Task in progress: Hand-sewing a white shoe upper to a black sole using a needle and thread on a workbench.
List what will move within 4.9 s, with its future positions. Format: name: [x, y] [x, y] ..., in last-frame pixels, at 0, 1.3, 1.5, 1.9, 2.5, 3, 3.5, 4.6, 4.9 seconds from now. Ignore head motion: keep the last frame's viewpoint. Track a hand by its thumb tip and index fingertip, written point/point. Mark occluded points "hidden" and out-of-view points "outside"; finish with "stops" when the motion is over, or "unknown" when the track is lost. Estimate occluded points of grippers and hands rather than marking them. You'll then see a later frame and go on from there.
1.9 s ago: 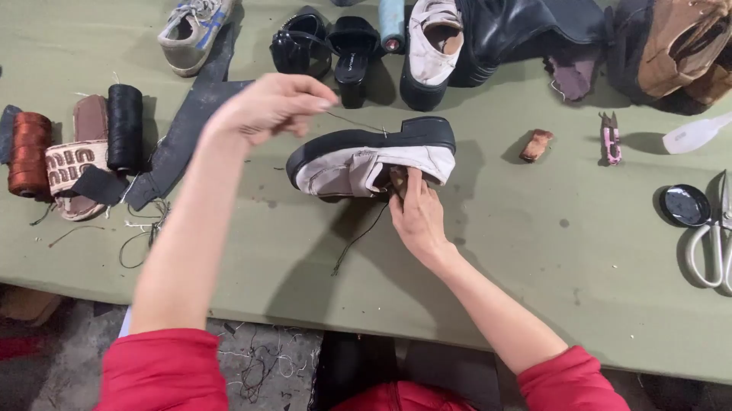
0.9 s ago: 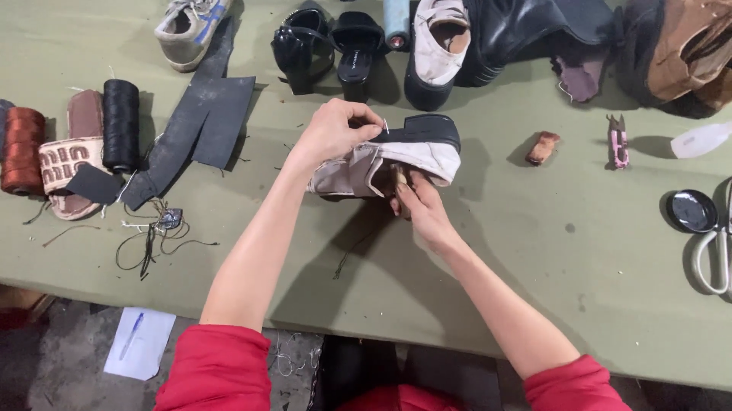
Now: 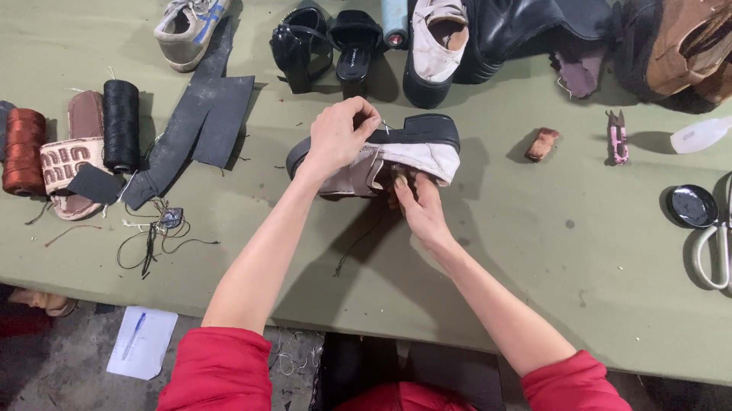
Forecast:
dark sewing thread: [380, 122] [376, 112] [375, 116] [382, 125] [382, 124] [357, 241] [357, 241] [381, 119] [382, 119]
left hand: [375, 120]/[376, 120] [367, 89]/[370, 84] [358, 87]/[365, 75] [370, 143]/[372, 139] [365, 165]/[374, 122] [371, 155]/[373, 117] [376, 158]/[374, 118] [375, 114]/[382, 112] [360, 106]/[372, 117]
right hand: [399, 177]/[395, 185] [400, 188]/[418, 190] [400, 188]/[418, 191] [395, 192]/[413, 195] [392, 191]/[408, 191] [384, 193]/[403, 197] stops

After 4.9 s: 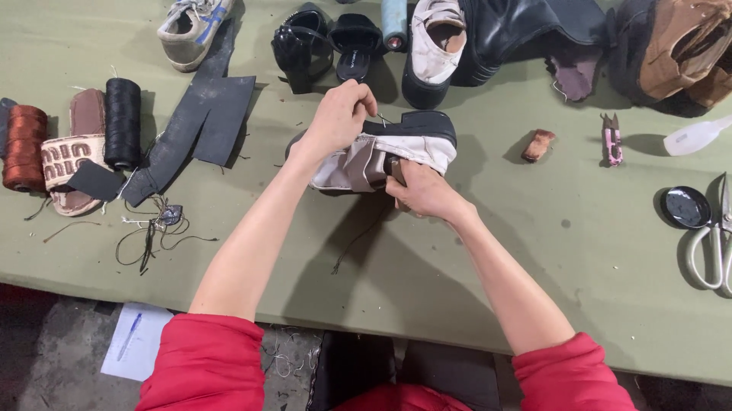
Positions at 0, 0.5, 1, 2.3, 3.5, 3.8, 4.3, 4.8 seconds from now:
dark sewing thread: [381, 116] [382, 123] [357, 235] [357, 235] [357, 235] [378, 253] [402, 250] [373, 174]
left hand: [359, 105]/[371, 115] [371, 144]/[378, 128] [373, 163]/[375, 122] [379, 142]/[370, 114] stops
right hand: [387, 186]/[402, 196] [387, 188]/[403, 206] [387, 187]/[403, 200] [388, 176]/[390, 196] [394, 176]/[391, 192] [399, 187]/[414, 187] [402, 186]/[417, 190] [404, 188]/[421, 190]

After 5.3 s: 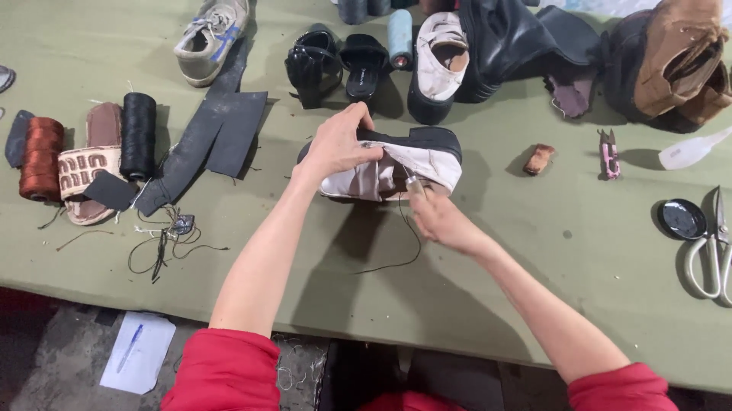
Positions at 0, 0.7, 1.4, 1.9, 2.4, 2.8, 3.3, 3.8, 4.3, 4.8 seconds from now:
white loafer with black sole: [380, 164] [376, 152] [370, 150] [369, 150] [369, 158] [367, 165] [367, 184] stops
wooden-handled sewing awl: [414, 186] [433, 195] [432, 198] [447, 191] [444, 194] [459, 214] [426, 162] [437, 171] stops
dark sewing thread: [414, 253] [414, 253] [414, 253] [414, 253] [414, 253] [414, 253] [414, 253] [390, 204] [367, 154] [382, 145]
left hand: [384, 157]/[367, 133] [368, 133]/[360, 125] [354, 141]/[353, 123] [368, 159]/[363, 127] [360, 171]/[367, 139] [372, 196]/[371, 173] [379, 223]/[373, 219] [379, 167]/[383, 162] [371, 170]/[366, 155] [373, 125]/[367, 136]
right hand: [410, 194]/[415, 216] [431, 210]/[437, 223] [428, 214]/[436, 225] [441, 202]/[438, 216] [439, 206]/[438, 221] [457, 236]/[460, 247] [425, 172]/[423, 153] stops

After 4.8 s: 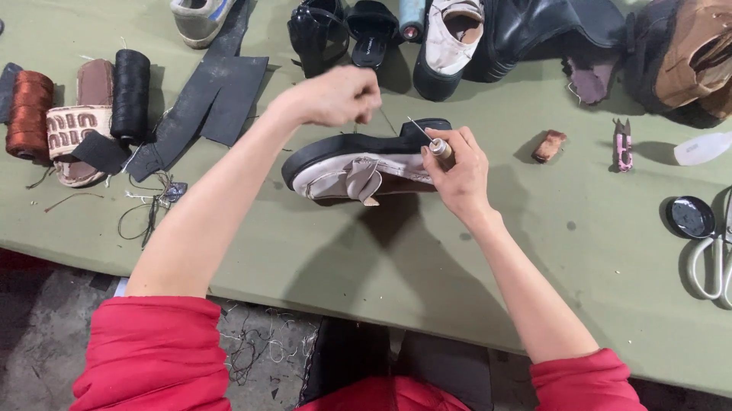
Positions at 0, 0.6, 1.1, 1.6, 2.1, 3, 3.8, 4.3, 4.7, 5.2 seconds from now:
white loafer with black sole: [368, 164] [368, 163] [368, 159] [364, 158] [369, 160] [369, 160] [371, 148] [364, 145] [362, 145] [369, 146]
wooden-handled sewing awl: [438, 147] [437, 139] [435, 130] [430, 128] [436, 142] [435, 142] [425, 167] [388, 137] [384, 134] [409, 150]
dark sewing thread: [387, 121] [345, 116] [304, 115] hidden hidden hidden [377, 177] stops
left hand: [378, 98]/[371, 110] [299, 98]/[284, 104] [235, 100]/[225, 114] [269, 121]/[266, 110] [390, 184]/[383, 143] [375, 160]/[382, 140] [365, 121]/[370, 114] [356, 120]/[359, 115] [356, 121]/[358, 116] [361, 116]/[365, 111]
right hand: [428, 149]/[429, 137] [427, 144]/[429, 134] [425, 137]/[425, 125] [420, 137]/[423, 125] [425, 150]/[429, 134] [425, 149]/[429, 133] [427, 194]/[424, 154] [397, 148]/[390, 135] [391, 145]/[387, 132] [416, 162]/[409, 148]

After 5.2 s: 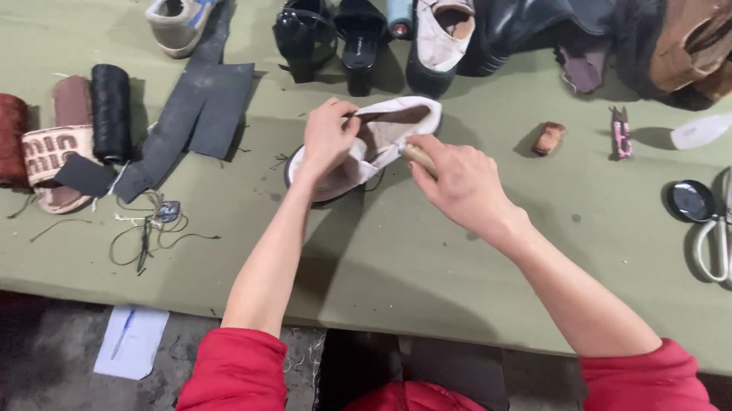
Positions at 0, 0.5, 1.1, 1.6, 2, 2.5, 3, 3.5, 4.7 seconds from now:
wooden-handled sewing awl: [412, 153] [403, 145] [398, 151] [387, 151] [375, 136] hidden hidden hidden hidden
right hand: [420, 165]/[412, 150] [411, 160]/[407, 145] [404, 166]/[404, 151] [388, 167]/[396, 160] [381, 149]/[382, 139] [382, 149]/[379, 148] [380, 144]/[383, 133] [385, 148]/[385, 136] [384, 156]/[376, 147]

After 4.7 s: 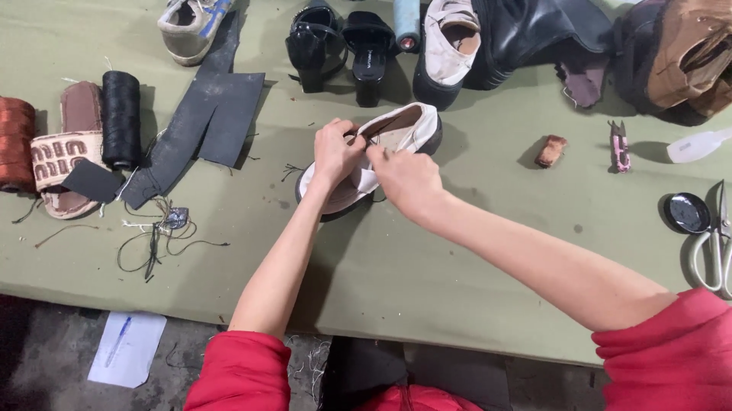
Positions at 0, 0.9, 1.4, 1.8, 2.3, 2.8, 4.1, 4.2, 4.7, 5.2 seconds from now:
white loafer with black sole: [368, 159] [367, 159] [368, 158] [368, 159] [369, 160] [375, 163] [395, 162] stops
wooden-handled sewing awl: hidden hidden hidden [382, 153] [388, 157] [394, 160] [418, 177] stops
dark sewing thread: [386, 193] [386, 193] [386, 193] hidden hidden hidden [364, 124] [401, 121] stops
left hand: [360, 138]/[362, 130] [361, 139]/[362, 133] [361, 141]/[362, 135] [360, 140]/[366, 133] [361, 143]/[363, 137] [373, 141]/[377, 133] [403, 123]/[405, 118] [402, 118]/[402, 114] [393, 123]/[397, 118] [393, 121]/[398, 120]
right hand: [392, 166]/[385, 157] [391, 148]/[392, 144] [388, 154]/[390, 145] [390, 166]/[381, 155] [374, 153]/[378, 147] [392, 171]/[398, 151] [417, 189]/[427, 167] [415, 189]/[426, 167] [418, 184]/[421, 171] [419, 189]/[424, 178]

